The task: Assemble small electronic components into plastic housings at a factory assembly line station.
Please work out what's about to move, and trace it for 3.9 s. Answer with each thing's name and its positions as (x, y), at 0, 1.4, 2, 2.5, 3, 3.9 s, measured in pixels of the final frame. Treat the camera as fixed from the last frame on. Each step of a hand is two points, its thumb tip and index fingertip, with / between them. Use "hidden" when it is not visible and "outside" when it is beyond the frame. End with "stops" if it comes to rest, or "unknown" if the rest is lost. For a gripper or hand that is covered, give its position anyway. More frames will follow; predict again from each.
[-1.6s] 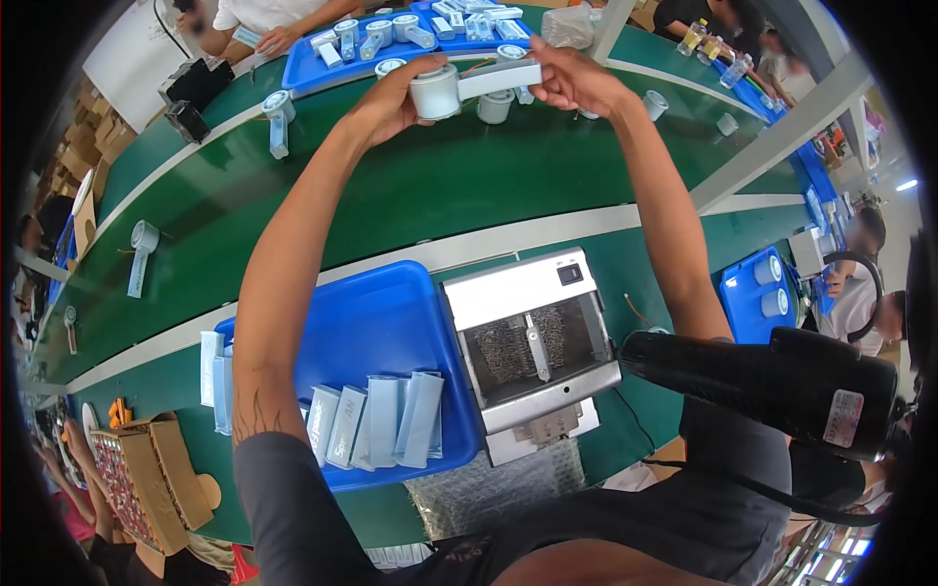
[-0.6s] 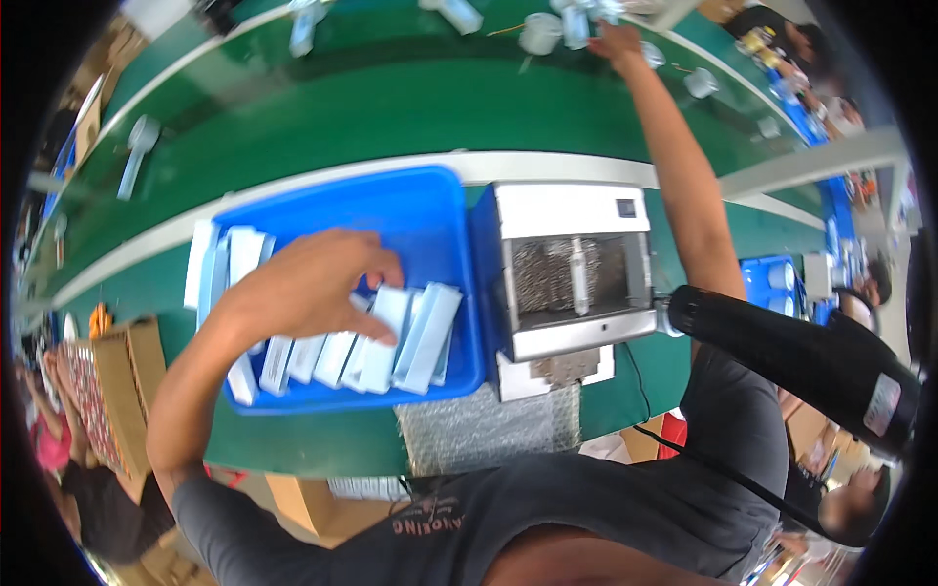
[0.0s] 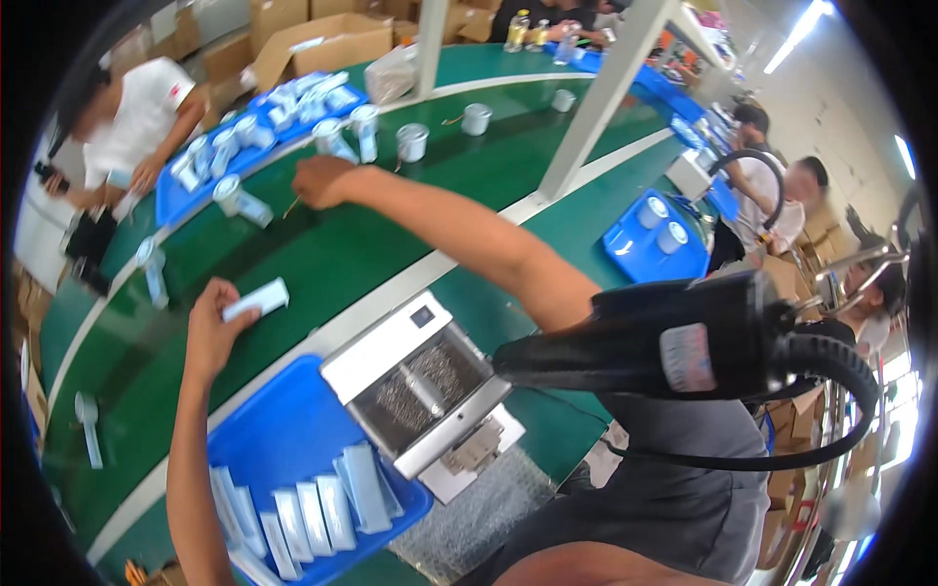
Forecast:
light blue fan handle housing: (255, 302) (282, 190) (326, 149) (311, 166) (301, 175) (300, 164)
left hand: (247, 315)/(234, 302) (281, 181)/(277, 178) (335, 207)/(300, 182) (330, 212)/(291, 187) (321, 213)/(296, 181) (320, 203)/(305, 182)
right hand: (301, 199)/(302, 195) (294, 200)/(284, 164) (317, 179)/(316, 150) (310, 188)/(304, 158) (306, 193)/(294, 167) (331, 187)/(311, 175)

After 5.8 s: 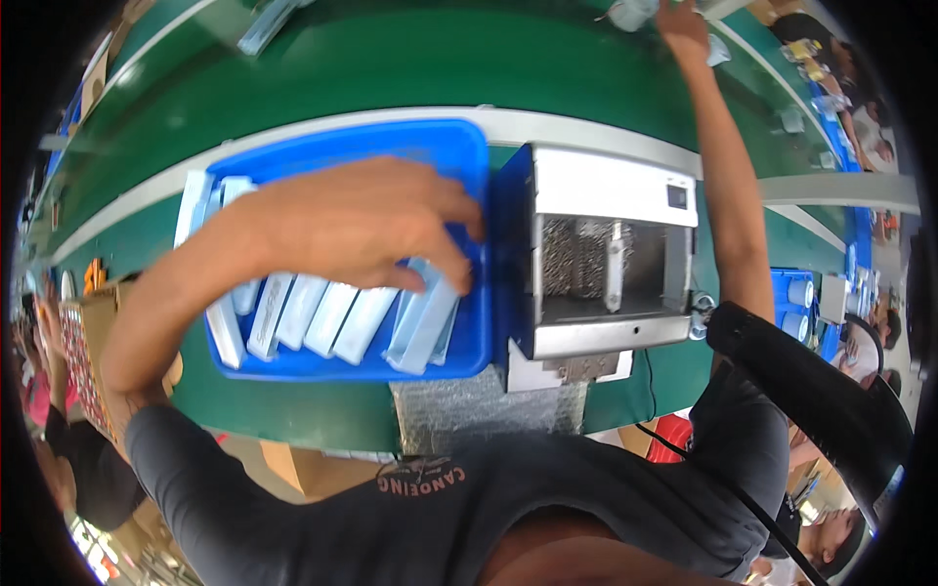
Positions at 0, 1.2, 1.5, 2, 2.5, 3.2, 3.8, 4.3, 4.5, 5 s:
round light blue fan head: (630, 13) (632, 47) (635, 47) (630, 41) (646, 46) (634, 40) (629, 38) (632, 28) (606, 14) hidden
light blue fan handle housing: (425, 322) outside outside outside outside (672, 17) (672, 13) outside (673, 7) (716, 1)
left hand: (425, 285)/(472, 288) outside outside outside (643, 24)/outside (649, 56)/(645, 18) (647, 50)/(639, 14) (647, 20)/outside outside/(628, 4) (485, 55)/(470, 56)
right hand: (701, 15)/(693, 12) (613, 9)/(610, 8) (625, 9)/(620, 9) (624, 21)/(623, 7) (640, 20)/(647, 2) (658, 29)/(662, 13) (662, 31)/(672, 23) (662, 26)/(654, 24) (690, 20)/(673, 7) (733, 15)/(724, 11)

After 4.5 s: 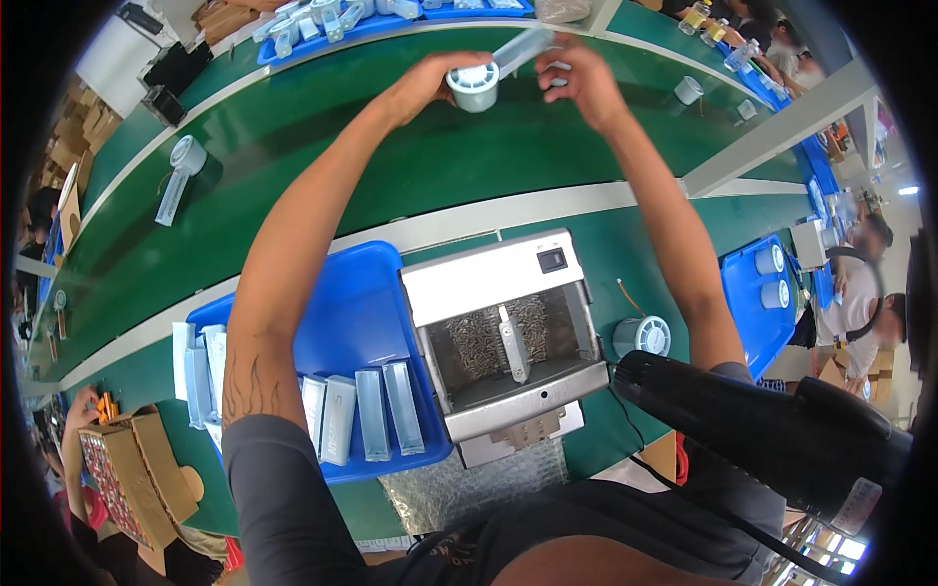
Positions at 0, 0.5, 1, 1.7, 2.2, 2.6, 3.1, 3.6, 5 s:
round light blue fan head: (473, 84) hidden hidden (547, 20) stops
light blue fan handle housing: (522, 50) (582, 12) hidden hidden (570, 47) stops
round light blue fan head: (558, 73) (558, 73) (558, 73) (539, 68) (511, 104) (510, 103) (516, 94) stops
light blue fan handle housing: (372, 415) (372, 415) (372, 415) (346, 87) (441, 66) (460, 58) (502, 46) (511, 52) (540, 58)
left hand: (484, 58)/(492, 62) (362, 180)/(357, 180) (349, 397)/(374, 386) (340, 104)/(335, 96) (440, 51)/(429, 53) (449, 52)/(444, 34) (504, 53)/(509, 25) (524, 103)/(508, 69) (537, 95)/(513, 73)
right hand: (546, 52)/(531, 45) (602, 19)/(594, 19) (625, 33)/(628, 23) (530, 65)/(528, 57) (486, 77)/(482, 79) (482, 86)/(481, 88) (499, 74)/(509, 48) (510, 74)/(515, 51) (550, 89)/(546, 87)

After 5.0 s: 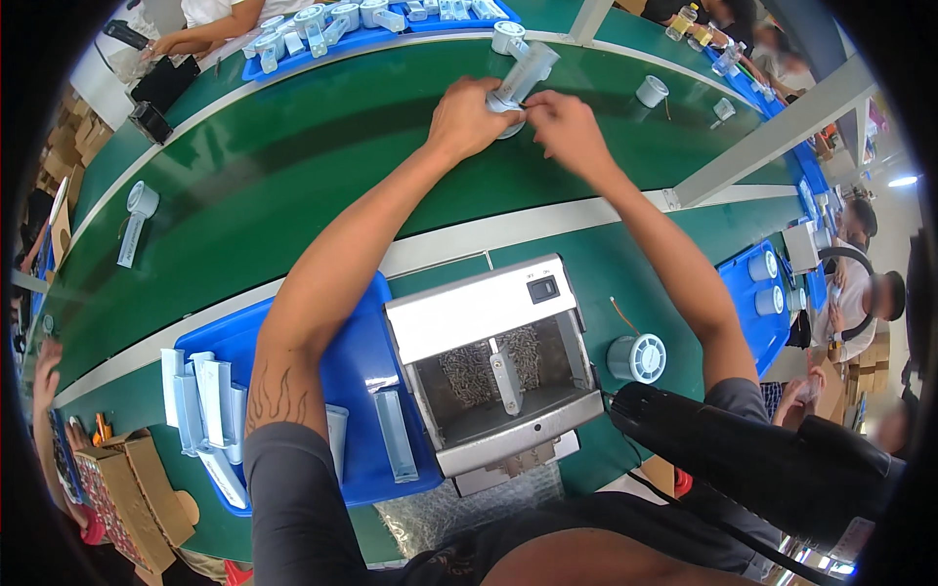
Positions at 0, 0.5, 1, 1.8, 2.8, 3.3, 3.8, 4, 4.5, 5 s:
round light blue fan head: (506, 116) (456, 105) (447, 39) hidden hidden hidden hidden hidden hidden hidden
light blue fan handle housing: (525, 73) (507, 80) (469, 63) hidden hidden hidden hidden hidden hidden hidden
round light blue fan head: (636, 359) (636, 359) (636, 359) (636, 359) (636, 359) (636, 359) (636, 359) (636, 359) (647, 379) (534, 539)
light blue fan handle housing: (396, 435) (396, 435) (396, 435) (396, 435) (396, 435) (396, 435) (396, 435) (396, 435) (396, 417) (314, 479)
left hand: (523, 113)/(497, 90) (474, 81)/(480, 92) (379, 47)/(375, 34) unknown
right hand: (536, 106)/(532, 104) (517, 56)/(521, 74) (486, 58)/(472, 73) unknown

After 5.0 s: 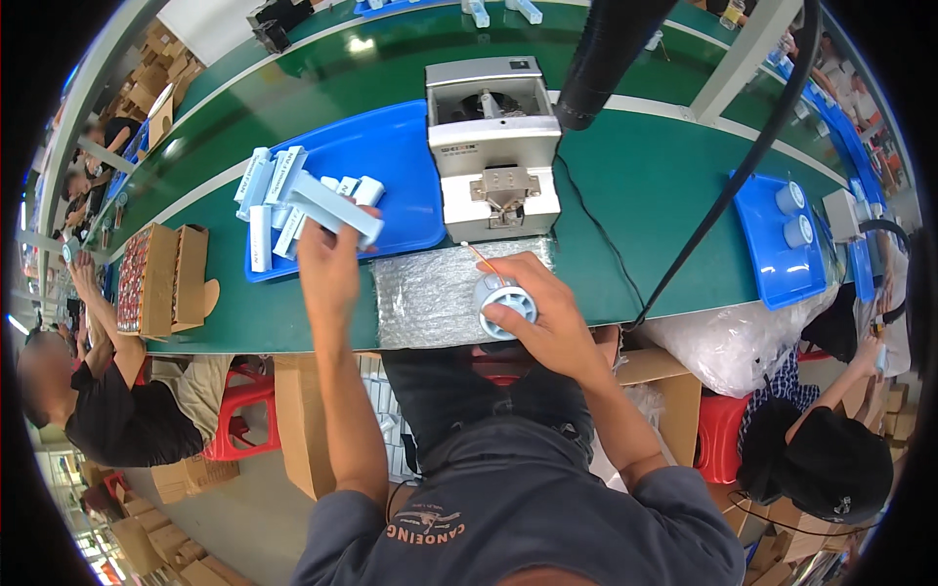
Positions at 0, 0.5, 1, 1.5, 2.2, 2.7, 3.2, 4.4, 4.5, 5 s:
round light blue fan head: (506, 306) (488, 303) (511, 274) (511, 274) (511, 274) (511, 274) hidden (482, 277) stops
light blue fan handle housing: (334, 208) (395, 223) (469, 257) (489, 276) (505, 256) (516, 237) (495, 259) (519, 264) stops
left hand: (356, 212)/(355, 198) (423, 226)/(401, 205) (473, 261)/(476, 232) (490, 286)/(478, 242) (453, 249)/(433, 197) (453, 254)/(432, 211) (495, 279)/(465, 242) (508, 306)/(494, 240) (509, 306)/(495, 240) (506, 308)/(496, 249)
right hand: (492, 311)/(484, 270) (467, 303)/(472, 260) (500, 304)/(520, 241) (546, 280)/(558, 219) (520, 287)/(529, 249) (531, 260)/(540, 229) (517, 286)/(515, 239) (520, 283)/(518, 239) (521, 279)/(518, 236) (514, 288)/(518, 241)

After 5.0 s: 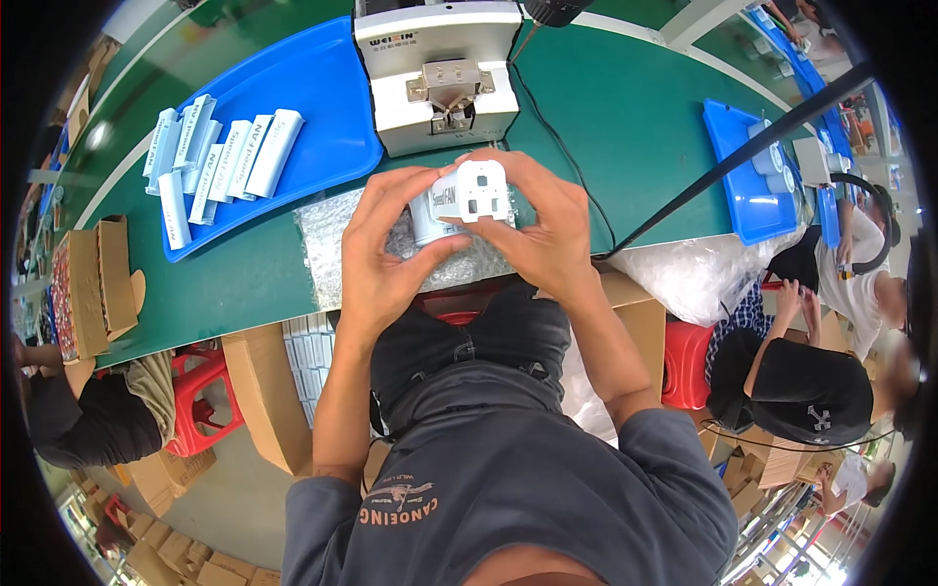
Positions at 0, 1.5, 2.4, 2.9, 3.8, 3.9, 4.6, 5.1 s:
round light blue fan head: (435, 214) (412, 225) (714, 358) outside hidden hidden hidden hidden
light blue fan handle housing: (472, 193) (437, 156) (761, 265) outside outside outside hidden hidden
light blue fan handle housing: (174, 211) (174, 211) (175, 196) (158, 247) (198, 228) (218, 230) (283, 121) (307, 186)
round light blue fan head: hidden hidden outside outside outside (743, 11) (493, 219) (471, 205)
left hand: (459, 244)/(443, 176) (442, 228)/(401, 180) (186, 191)/(159, 197) (168, 231)/(146, 235) (199, 231)/(186, 200) (225, 230)/(215, 200) (325, 147)/(296, 102) (270, 208)/(298, 171)
right hand: (467, 221)/(471, 164) (479, 237)/(479, 190) (749, 201)/(724, 220) outside outside (751, 36)/(741, 4) (514, 227)/(497, 169) (483, 212)/(465, 148)

